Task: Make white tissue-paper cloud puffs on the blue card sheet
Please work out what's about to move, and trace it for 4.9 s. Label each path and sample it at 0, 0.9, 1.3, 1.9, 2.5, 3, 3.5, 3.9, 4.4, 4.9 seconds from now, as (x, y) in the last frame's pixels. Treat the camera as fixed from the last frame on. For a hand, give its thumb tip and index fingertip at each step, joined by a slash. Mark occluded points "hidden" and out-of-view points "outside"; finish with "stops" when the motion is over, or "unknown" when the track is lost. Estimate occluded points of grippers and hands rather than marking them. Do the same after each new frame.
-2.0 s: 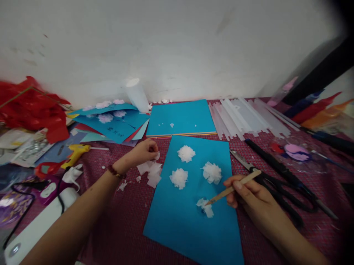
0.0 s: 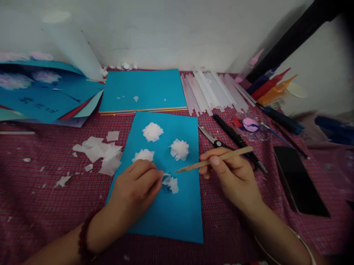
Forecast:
flat wooden stick: (215, 160) (204, 184) (207, 165) (200, 163) (193, 162) (194, 162) (196, 163) (202, 161) (197, 163) (196, 164)
small white tissue-paper square: (166, 175) (173, 173) (173, 173) (173, 176) (170, 179) (171, 179) (171, 180) (172, 180) (170, 181) hidden
left hand: (158, 176)/(162, 179) (167, 174)/(170, 177) (170, 177)/(173, 183) (168, 174)/(169, 182) (152, 204)/(173, 170) (158, 201)/(174, 175) (160, 177)/(172, 184) (159, 178)/(168, 184) (149, 181)/(165, 171) (151, 186)/(173, 180)
right hand: (211, 156)/(203, 161) (194, 188)/(185, 189) (202, 165)/(195, 177) (194, 162)/(191, 169) (189, 158)/(186, 164) (187, 160)/(185, 167) (189, 161)/(187, 168) (197, 156)/(194, 163) (191, 160)/(189, 166) (188, 162)/(188, 170)

